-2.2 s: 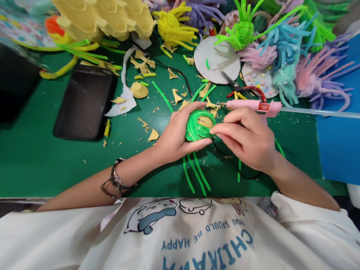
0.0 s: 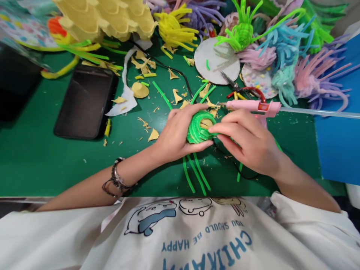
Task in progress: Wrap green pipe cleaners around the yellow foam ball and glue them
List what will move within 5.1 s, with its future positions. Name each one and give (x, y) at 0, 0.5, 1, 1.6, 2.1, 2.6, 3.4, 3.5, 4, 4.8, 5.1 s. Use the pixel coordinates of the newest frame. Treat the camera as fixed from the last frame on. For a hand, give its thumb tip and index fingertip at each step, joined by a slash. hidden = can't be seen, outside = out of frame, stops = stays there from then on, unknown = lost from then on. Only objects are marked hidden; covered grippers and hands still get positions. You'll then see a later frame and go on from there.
ball wrapped in green pipe cleaners: (201, 127) (201, 128) (200, 126) (200, 125) (202, 131) (204, 135) (204, 135) (204, 134) (197, 118) (201, 118) (205, 127)
left hand: (214, 145)/(210, 108) (215, 145)/(209, 111) (215, 142)/(208, 106) (211, 140)/(206, 105) (213, 147)/(212, 111) (214, 151)/(214, 116) (213, 152)/(214, 116) (213, 149)/(214, 115) (209, 130)/(200, 102) (208, 131)/(208, 104) (210, 137)/(214, 113)
right hand: (218, 135)/(209, 140) (213, 135)/(211, 145) (218, 136)/(205, 137) (232, 133)/(235, 136) (254, 120)/(250, 123) (252, 111)/(251, 120) (246, 109)/(240, 110) (251, 108)/(236, 113) (226, 126)/(220, 131) (216, 132)/(210, 136) (220, 130)/(214, 135)

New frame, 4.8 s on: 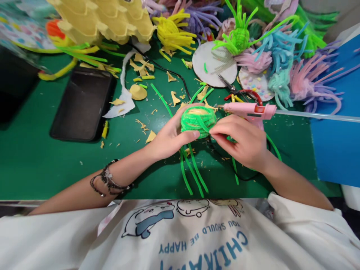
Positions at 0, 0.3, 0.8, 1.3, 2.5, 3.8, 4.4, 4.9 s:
ball wrapped in green pipe cleaners: (198, 121) (202, 130) (197, 120) (204, 126) (194, 128) (190, 125) (165, 91) (191, 119)
pink hot glue gun: (251, 111) (251, 111) (251, 111) (251, 111) (251, 111) (251, 111) (252, 110) (269, 116)
left hand: (205, 133)/(206, 107) (208, 140)/(211, 115) (200, 117)/(212, 120) (200, 122)/(214, 108) (205, 147)/(210, 108) (184, 113)/(205, 114) (154, 73)/(170, 83) (200, 127)/(196, 102)
right hand: (213, 134)/(207, 139) (217, 133)/(211, 137) (206, 140)/(207, 115) (202, 139)/(203, 111) (222, 142)/(212, 141) (298, 128)/(289, 125) (248, 123)/(247, 118) (240, 130)/(254, 134)

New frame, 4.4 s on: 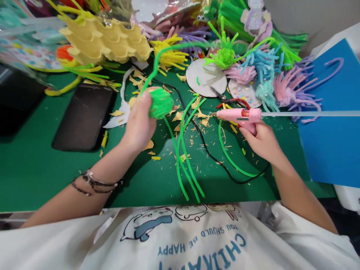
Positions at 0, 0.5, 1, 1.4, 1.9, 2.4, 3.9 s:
ball wrapped in green pipe cleaners: (160, 103) (185, 126) (183, 124) (185, 134) stops
pink hot glue gun: (242, 116) (253, 122) (251, 119) (241, 125) (239, 127) (239, 127) (246, 123)
left hand: (149, 88)/(164, 95) (193, 133)/(189, 111) (189, 132)/(184, 110) (195, 134)/(188, 103) (195, 140)/(195, 134) (195, 134)/(192, 135) (190, 131)/(187, 134)
right hand: (239, 128)/(238, 124) (229, 134)/(242, 137) (232, 132)/(245, 137) (224, 139)/(239, 144) (223, 142)/(235, 144) (223, 142)/(237, 147) (227, 139)/(240, 143)

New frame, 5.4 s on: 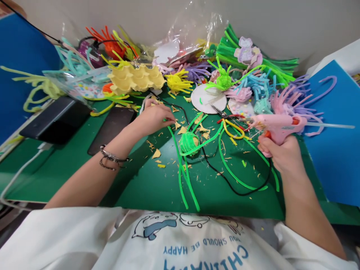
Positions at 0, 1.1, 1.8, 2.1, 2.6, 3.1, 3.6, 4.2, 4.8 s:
ball wrapped in green pipe cleaners: (189, 143) (193, 147) (191, 145) (178, 127) (174, 124) (193, 154) (196, 158) (195, 157) (192, 154)
pink hot glue gun: (278, 124) hidden (281, 120) (289, 120) (255, 126) (248, 141) (241, 150) stops
left hand: (175, 121)/(172, 125) (196, 166)/(197, 134) (196, 157)/(197, 135) (175, 122)/(189, 123) (164, 112)/(187, 121) (199, 172)/(200, 141) (201, 174)/(204, 146) (200, 173)/(203, 145) (198, 172)/(201, 140)

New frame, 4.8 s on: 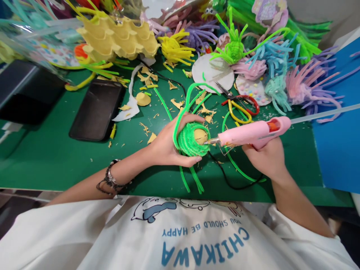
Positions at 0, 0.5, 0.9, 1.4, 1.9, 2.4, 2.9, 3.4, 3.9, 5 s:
ball wrapped in green pipe cleaners: (194, 140) (194, 140) (194, 140) (193, 141) (192, 136) (194, 140) (198, 151) (195, 166) (195, 162) (188, 141)
pink hot glue gun: (255, 133) (257, 133) (256, 134) (260, 130) (277, 120) (269, 136) (264, 137) stops
left hand: (201, 160)/(205, 124) (201, 159)/(204, 124) (200, 160)/(204, 125) (200, 161)/(205, 126) (200, 155)/(202, 122) (200, 156)/(203, 125) (199, 167)/(209, 140) (196, 178)/(204, 159) (199, 186)/(207, 151) (191, 160)/(196, 129)
right hand: (244, 143)/(248, 144) (236, 144)/(247, 146) (243, 146)/(251, 147) (248, 143)/(256, 145) (260, 131)/(269, 135) (260, 144)/(262, 139) (273, 161)/(279, 160) (204, 153)/(202, 151) (216, 163)/(215, 162) (213, 154)/(209, 158)

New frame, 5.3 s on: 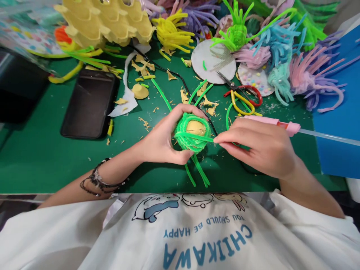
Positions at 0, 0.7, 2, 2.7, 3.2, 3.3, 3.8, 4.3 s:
ball wrapped in green pipe cleaners: (193, 133) (191, 121) (197, 144) (195, 138) (195, 139) (195, 139) (193, 135) (192, 136)
left hand: (196, 152)/(201, 120) (197, 140)/(204, 97) (212, 160)/(218, 110) (209, 159)/(212, 99) (208, 155)/(210, 102) (209, 156)/(210, 102) (208, 159)/(212, 96) (207, 159)/(212, 96)
right hand: (221, 143)/(216, 147) (189, 161)/(204, 117) (199, 151)/(191, 133) (205, 147)/(196, 135) (195, 139)/(195, 138) (197, 138)/(196, 140) (217, 132)/(219, 136) (215, 137)/(208, 130)

